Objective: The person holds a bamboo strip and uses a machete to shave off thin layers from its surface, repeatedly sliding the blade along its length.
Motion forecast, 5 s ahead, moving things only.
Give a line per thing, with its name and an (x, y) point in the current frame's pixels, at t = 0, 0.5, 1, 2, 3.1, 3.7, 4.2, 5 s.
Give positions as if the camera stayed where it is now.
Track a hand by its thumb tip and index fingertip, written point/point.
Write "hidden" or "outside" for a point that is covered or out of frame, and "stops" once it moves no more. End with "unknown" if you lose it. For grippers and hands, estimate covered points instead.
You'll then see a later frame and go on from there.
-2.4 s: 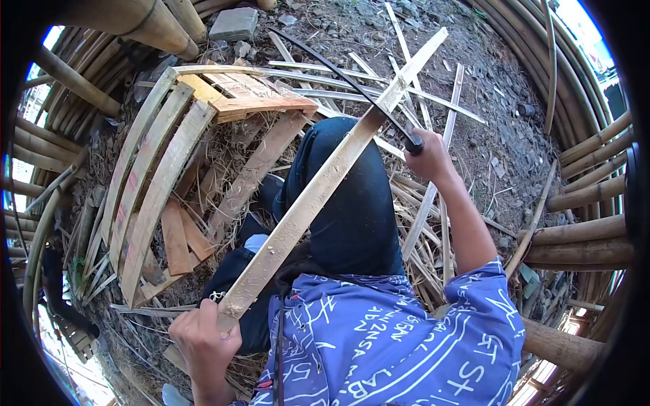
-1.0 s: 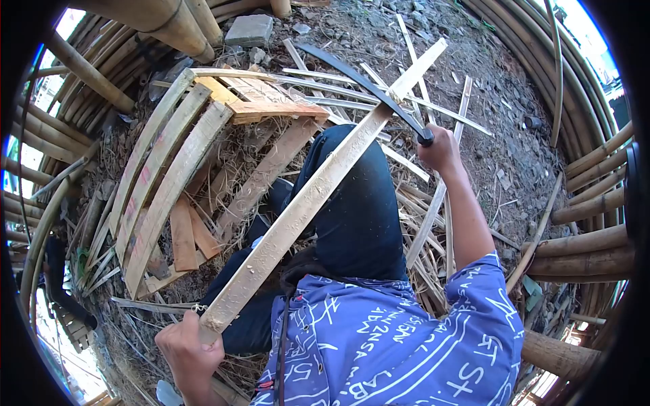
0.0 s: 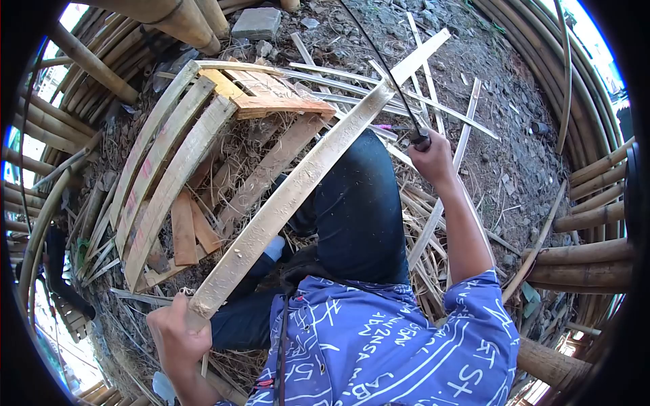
long flat bamboo strip: (299, 187) (296, 187) (302, 185) (322, 167) (347, 50) (434, 34) (228, 199) (82, 328)
machete with dark handle: (388, 71) (405, 40) (416, 41) (445, 56) (420, 4) outside (301, 112) (375, 86)
left hand: (200, 322)/(186, 304) (212, 315)/(175, 309) (229, 305)/(194, 287) (226, 175)/(216, 187) (437, 196)/(420, 144) (448, 130)/(425, 86) (167, 177)/(194, 190) unknown
right hand: (412, 142)/(416, 140) (393, 92)/(398, 95) (399, 95)/(401, 95) (411, 129)/(413, 109) (431, 103)/(442, 119) (503, 64)/(516, 76) (400, 169)/(416, 151) (443, 152)/(457, 130)

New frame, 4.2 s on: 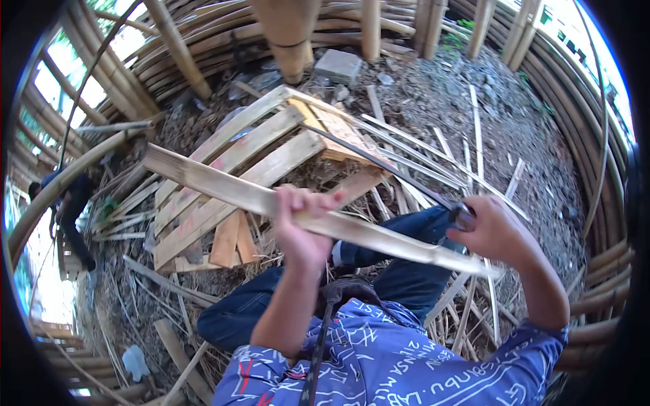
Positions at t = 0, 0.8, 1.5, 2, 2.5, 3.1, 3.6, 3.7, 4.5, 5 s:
long flat bamboo strip: (323, 220) (94, 277) (177, 257) (400, 229) (407, 234) (417, 227) (411, 191) (415, 194) (403, 202) (406, 211)
machete with dark handle: (392, 171) (446, 162) (473, 180) (501, 180) (466, 151) (519, 151) (478, 150) (442, 184) (402, 142) (385, 148)
right hand: (454, 230)/(467, 220) (484, 223)/(498, 208) (480, 233)/(485, 228) (475, 247)/(483, 249) (449, 205)/(460, 202) (475, 183)/(483, 186) (452, 233)/(460, 226) (441, 240)/(450, 227) (458, 212)/(463, 206) (442, 223)/(452, 210)

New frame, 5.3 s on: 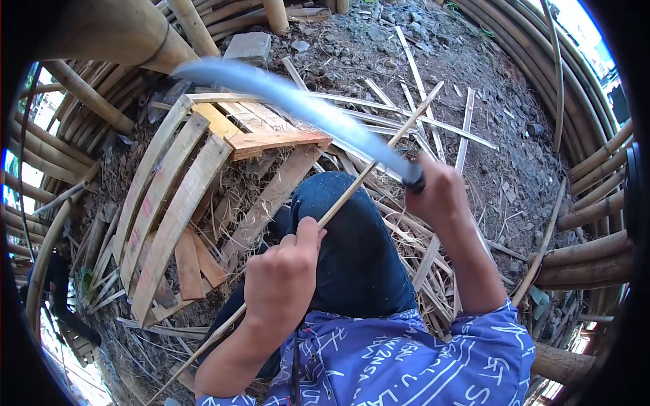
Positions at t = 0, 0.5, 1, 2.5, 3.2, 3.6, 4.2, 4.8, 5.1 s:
long flat bamboo strip: (331, 213) (332, 210) (333, 209) (309, 196) (324, 192) (317, 188) (304, 196) (292, 200) (296, 196)
machete with dark handle: (315, 113) (304, 123) (320, 115) (334, 85) (336, 84) (331, 80) (321, 90) (346, 95) (352, 87)
left hand: (320, 233)/(305, 241) (319, 232)/(306, 241) (321, 232)/(302, 238) (303, 239)/(290, 238) (308, 252)/(301, 236) (292, 255)/(296, 234) (280, 255)/(283, 234) (276, 253)/(277, 229) (278, 253)/(278, 229)
right hand: (416, 176)/(421, 169) (403, 194)/(406, 184) (410, 187)/(412, 179) (390, 171)/(394, 163) (405, 165)/(407, 160) (399, 164)/(403, 160) (400, 151)/(405, 145) (400, 143)/(402, 142) (404, 139)/(409, 140)

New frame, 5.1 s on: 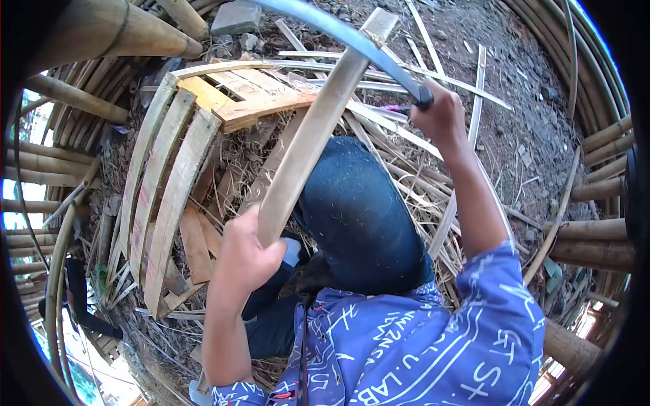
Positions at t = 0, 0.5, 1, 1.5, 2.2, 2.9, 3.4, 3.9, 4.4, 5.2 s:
long flat bamboo strip: (296, 167) (298, 161) (292, 167) (336, 210) (325, 229) (325, 238) (316, 266) (309, 256) (302, 264) (304, 253)
machete with dark handle: (353, 40) (351, 36) (362, 42) (424, 59) (427, 90) (378, 76) (332, 98) (422, 92) (359, 99) (353, 79)
left hand: (280, 235)/(278, 207) (281, 229)/(283, 203) (273, 238)/(263, 215) (274, 272)/(267, 266) (256, 292)/(251, 293) (254, 304)/(247, 288) (246, 343)/(234, 328) (239, 341)/(223, 319) (236, 338)/(224, 324) (247, 337)/(231, 324)
right hand: (418, 96)/(423, 96) (420, 103)/(423, 99) (408, 120)/(412, 118) (450, 150)/(458, 148) (449, 144)/(453, 149) (432, 167)/(439, 166) (405, 189)/(411, 189) (429, 178)/(435, 185) (419, 181)/(424, 180) (412, 164)/(416, 167)

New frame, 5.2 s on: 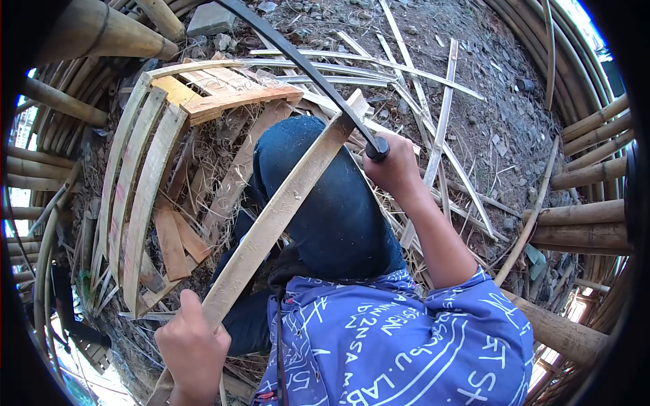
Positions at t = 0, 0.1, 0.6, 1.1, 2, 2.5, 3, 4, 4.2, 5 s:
long flat bamboo strip: (262, 235) (263, 236) (230, 238) (264, 209) (289, 205) (271, 217) (280, 234) (296, 223) (300, 215) (306, 192)
machete with dark handle: (310, 69) (308, 66) (377, 70) (362, 45) (442, 62) (438, 64) (261, 110) (329, 63) (237, 145) (290, 49)
left hand: (211, 322)/(192, 306) (210, 321)/(192, 305) (192, 300)/(177, 284) (250, 230)/(239, 205) (224, 295)/(180, 249) (213, 301)/(202, 292) (233, 283)/(226, 284) (252, 291)/(242, 288) (253, 286)/(244, 287) (256, 282)/(249, 297)
right hand: (370, 148)/(374, 150) (372, 143)/(375, 145) (388, 149)/(397, 156) (350, 152)/(364, 153) (386, 112)/(388, 109) (394, 116)/(394, 118) (335, 207)/(338, 189) (380, 137)/(393, 138) (355, 185)/(365, 175) (387, 106)/(398, 105)

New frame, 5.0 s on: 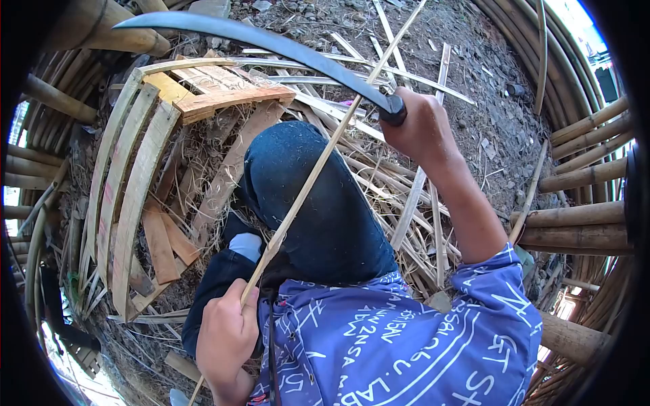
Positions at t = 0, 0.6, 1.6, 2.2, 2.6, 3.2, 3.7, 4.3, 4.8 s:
long flat bamboo strip: (303, 195) (309, 180) (308, 170) (317, 169) (327, 154) (314, 185) (315, 185) (330, 214) (308, 174)
machete with dark handle: (289, 49) (359, 25) (390, 99) (235, 191) (241, 195) (251, 166) (261, 130) (387, 38) (388, 81)
left hand: (253, 287)/(246, 303) (241, 317)/(243, 324) (246, 332)/(248, 346) (266, 309)/(268, 326) (267, 310)/(267, 327) (267, 313)/(269, 332) (263, 321)/(266, 335) (245, 371)/(249, 380) (251, 326)/(257, 341)
right hand: (385, 110)/(396, 109) (402, 68)/(411, 76) (388, 138)/(395, 135) (359, 184)/(366, 163) (358, 174)/(365, 152) (367, 149)/(379, 136) (377, 132)/(387, 120) (424, 72)/(434, 77) (404, 149)/(409, 151)

